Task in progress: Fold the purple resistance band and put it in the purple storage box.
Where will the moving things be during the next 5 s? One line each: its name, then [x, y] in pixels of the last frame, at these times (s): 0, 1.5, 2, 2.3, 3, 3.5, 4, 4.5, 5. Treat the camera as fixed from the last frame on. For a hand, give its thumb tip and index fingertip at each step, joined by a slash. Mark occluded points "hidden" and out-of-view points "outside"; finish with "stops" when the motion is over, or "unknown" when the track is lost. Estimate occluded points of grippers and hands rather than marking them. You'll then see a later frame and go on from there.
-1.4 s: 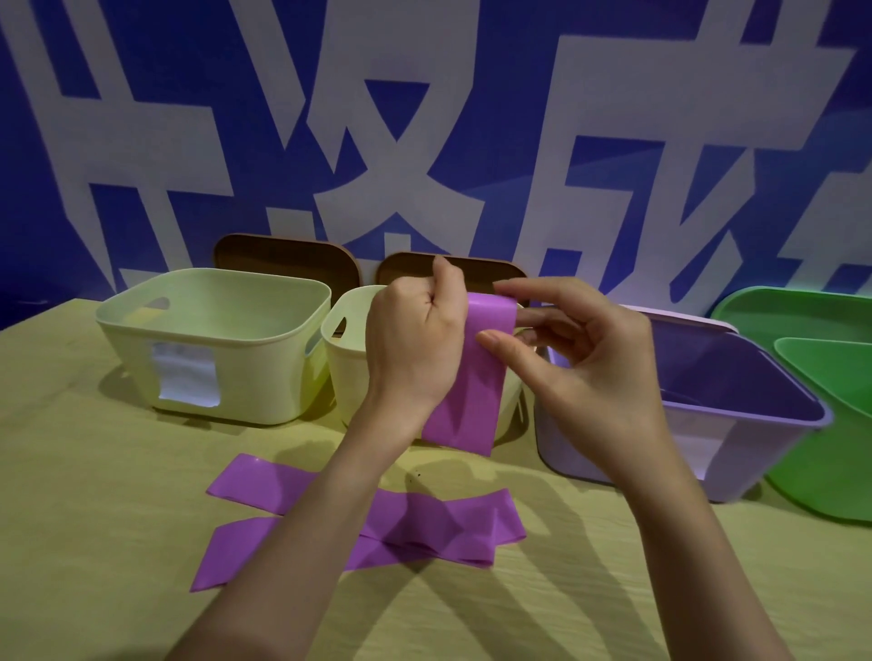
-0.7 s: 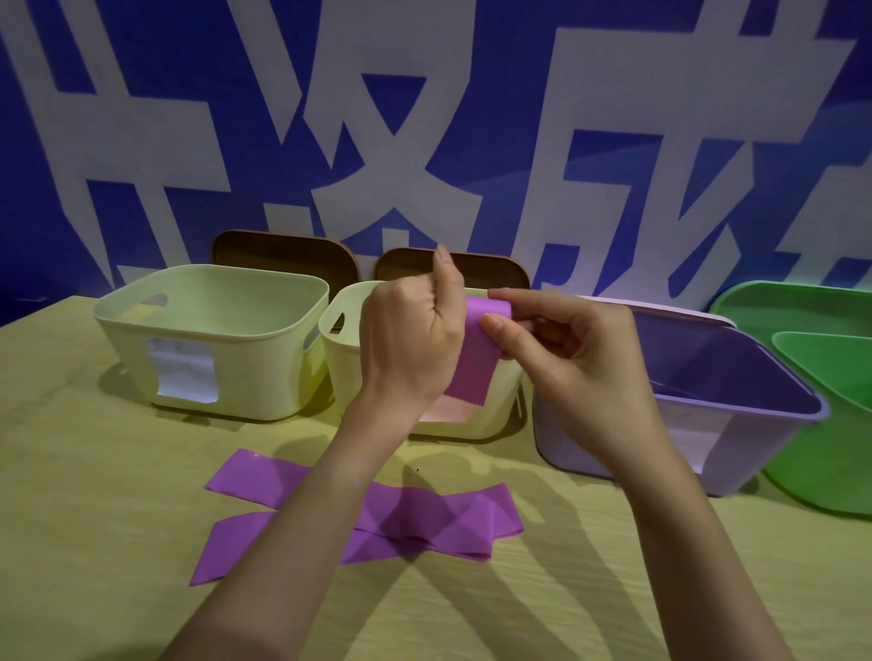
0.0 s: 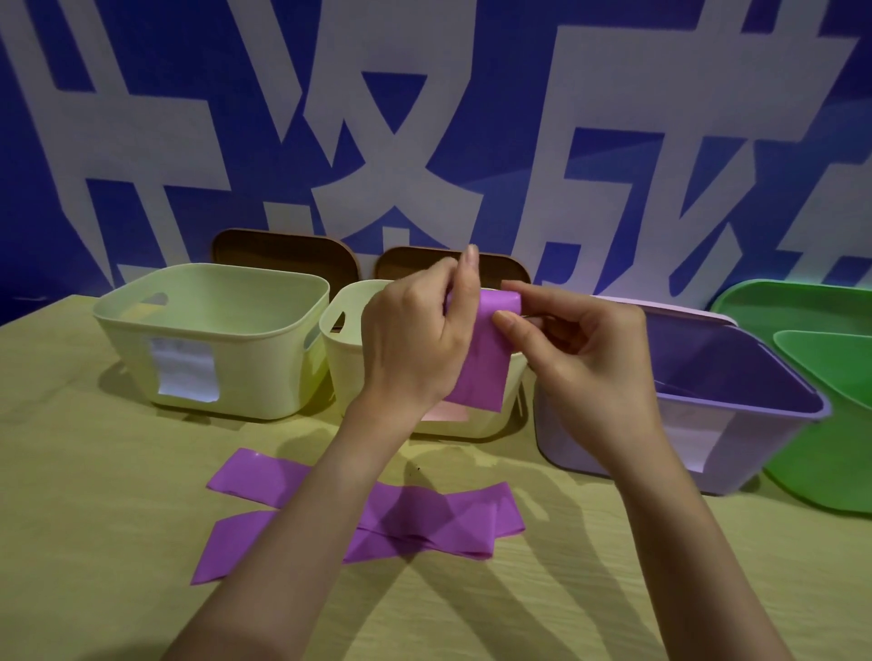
purple resistance band: [485, 346] [467, 323] [480, 320] [469, 311] [546, 406] [559, 472] [561, 437] [606, 361] [654, 349]
left hand: [468, 253]/[471, 296] [453, 258]/[466, 312] [455, 247]/[469, 299] [423, 241]/[448, 291] [509, 385]/[523, 389] [550, 512]/[546, 450] [550, 450]/[558, 433] [587, 366]/[597, 376] [595, 341]/[602, 345]
right hand: [494, 315]/[498, 274] [477, 321]/[487, 272] [491, 301]/[495, 273] [463, 328]/[481, 273] [557, 408]/[558, 354] [572, 490]/[583, 442] [548, 498]/[558, 379] [591, 396]/[580, 322] [650, 370]/[643, 346]

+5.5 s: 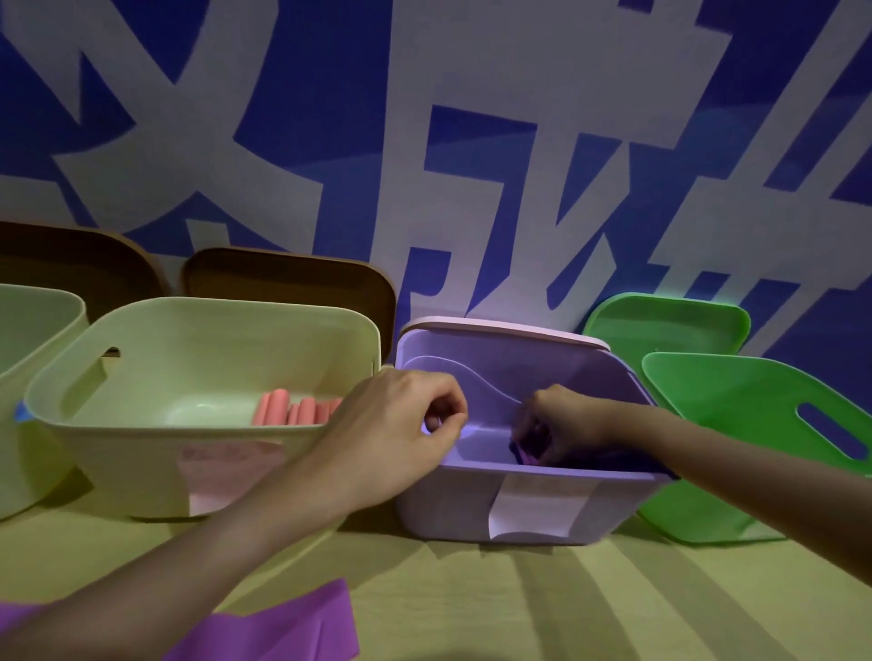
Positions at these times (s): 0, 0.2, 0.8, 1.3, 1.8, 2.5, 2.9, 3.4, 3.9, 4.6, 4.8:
purple resistance band: [218, 641] [218, 641] [218, 641] [218, 641] [218, 641] [124, 625] [169, 599] [137, 617] [255, 618] outside outside
left hand: [457, 412]/[463, 423] [454, 413]/[461, 424] [451, 411]/[461, 425] [455, 406]/[462, 413] [289, 379]/[301, 340] outside outside outside outside outside outside
right hand: [544, 456]/[521, 449] [536, 457]/[521, 455] [501, 428]/[525, 445] [487, 407]/[504, 446] [384, 345]/[394, 359] outside/[246, 629] [310, 641]/[344, 616] outside/[316, 653] [470, 635]/[466, 624] [503, 583]/[496, 573] [507, 593]/[503, 576]

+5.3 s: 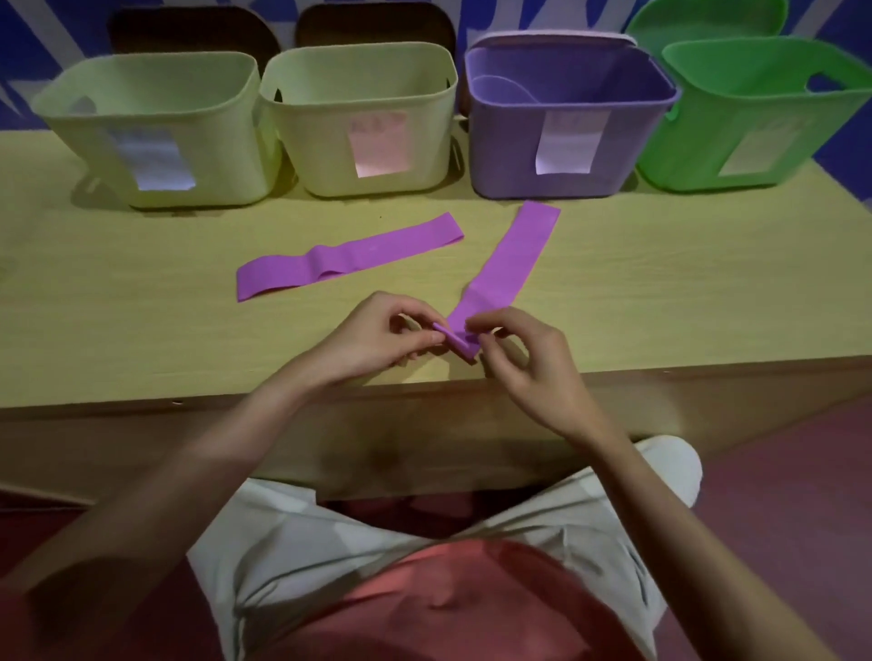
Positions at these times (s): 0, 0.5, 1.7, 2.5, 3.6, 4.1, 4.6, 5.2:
purple resistance band: [507, 273] [494, 284] [492, 287] [493, 285] [497, 280] [499, 279] [499, 277] [492, 281]
left hand: [440, 337]/[448, 330] [428, 359]/[433, 349] [427, 364]/[427, 352] [427, 347]/[426, 337] [430, 342]/[432, 335] [428, 350]/[438, 323] [438, 348]/[446, 314] [456, 352]/[452, 335]
right hand: [483, 340]/[469, 326] [456, 368]/[453, 360] [452, 371]/[450, 369] [457, 362]/[466, 370] [466, 353]/[468, 348] [460, 357]/[474, 346] [469, 346]/[470, 339] [478, 350]/[474, 347]

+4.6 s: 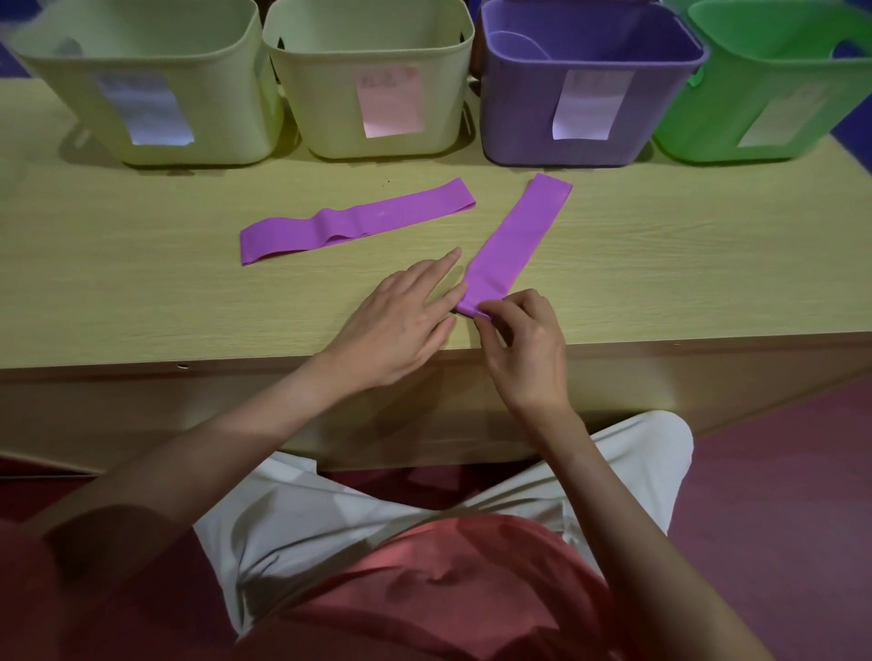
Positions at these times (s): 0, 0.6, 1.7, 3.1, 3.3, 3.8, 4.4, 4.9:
left hand: [451, 316]/[459, 283] [469, 321]/[465, 305] [471, 313]/[469, 295] [456, 311]/[458, 298] [458, 309]/[460, 294] [468, 298]/[462, 291] [465, 286]/[464, 291] [467, 281]/[469, 284]
right hand: [483, 315]/[483, 309] [492, 320]/[488, 316] [486, 327]/[494, 320] [490, 307]/[493, 308] [481, 320]/[495, 309] [489, 300]/[496, 295] stops

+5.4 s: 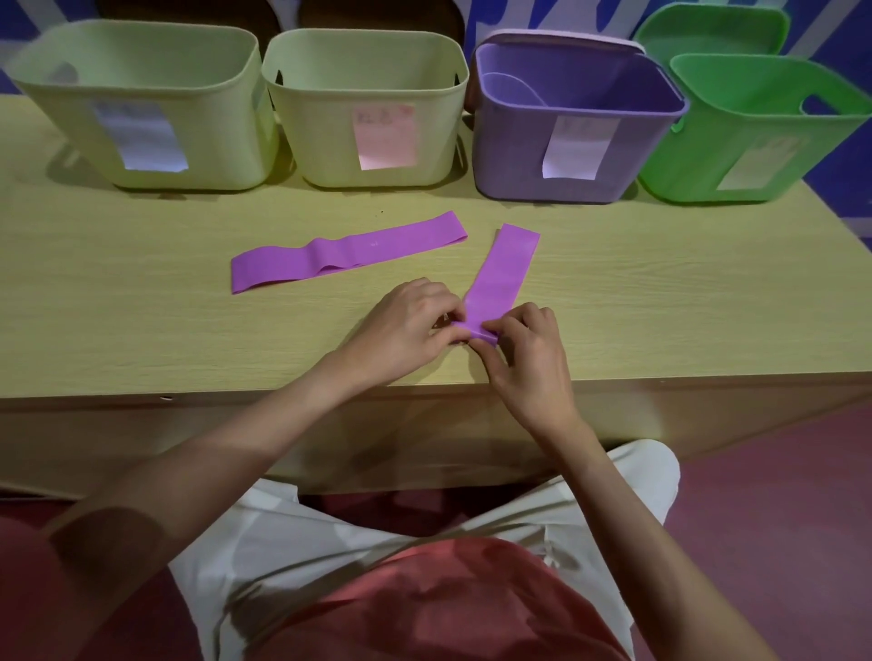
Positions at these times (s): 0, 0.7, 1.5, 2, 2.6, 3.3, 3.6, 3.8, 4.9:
purple resistance band: [497, 282] [497, 283] [499, 281] [499, 276] [500, 276] [504, 276] [499, 276] [490, 281] [476, 67]
left hand: [467, 327]/[458, 320] [460, 321]/[462, 310] [465, 318]/[463, 307] [461, 309]/[469, 297] [462, 303]/[464, 296] [468, 301]/[463, 296] [476, 260]/[477, 244] [478, 241]/[474, 224] outside
right hand: [473, 338]/[484, 331] [481, 335]/[490, 332] [491, 333]/[496, 324] [491, 323]/[494, 313] [488, 327]/[498, 317] [492, 322]/[499, 310] [509, 278]/[512, 265] [507, 262]/[511, 252] [486, 43]/[497, 6]

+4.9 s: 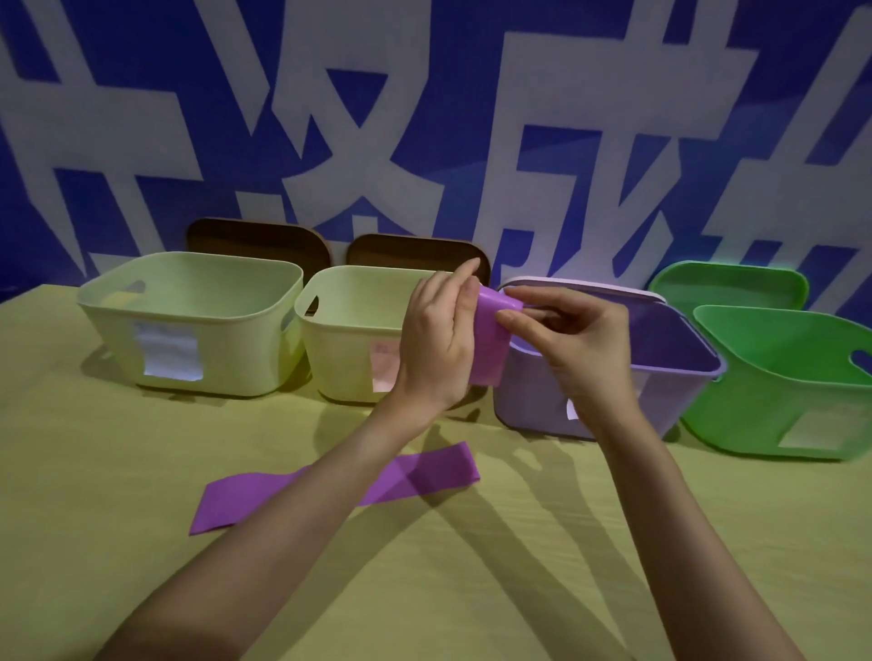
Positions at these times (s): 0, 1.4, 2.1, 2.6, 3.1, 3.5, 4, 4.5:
left hand: [469, 276]/[475, 257] [474, 282]/[476, 276] [491, 294]/[480, 267] [500, 300]/[497, 262] [492, 292]/[495, 267] [479, 275]/[490, 278] [475, 267]/[488, 273] [498, 282]/[493, 263]
right hand: [501, 315]/[512, 286] [500, 306]/[514, 283] [514, 299]/[519, 282] [521, 293]/[525, 282] [509, 298]/[514, 279] [506, 307]/[505, 275] [507, 307]/[503, 270] [521, 292]/[513, 269]

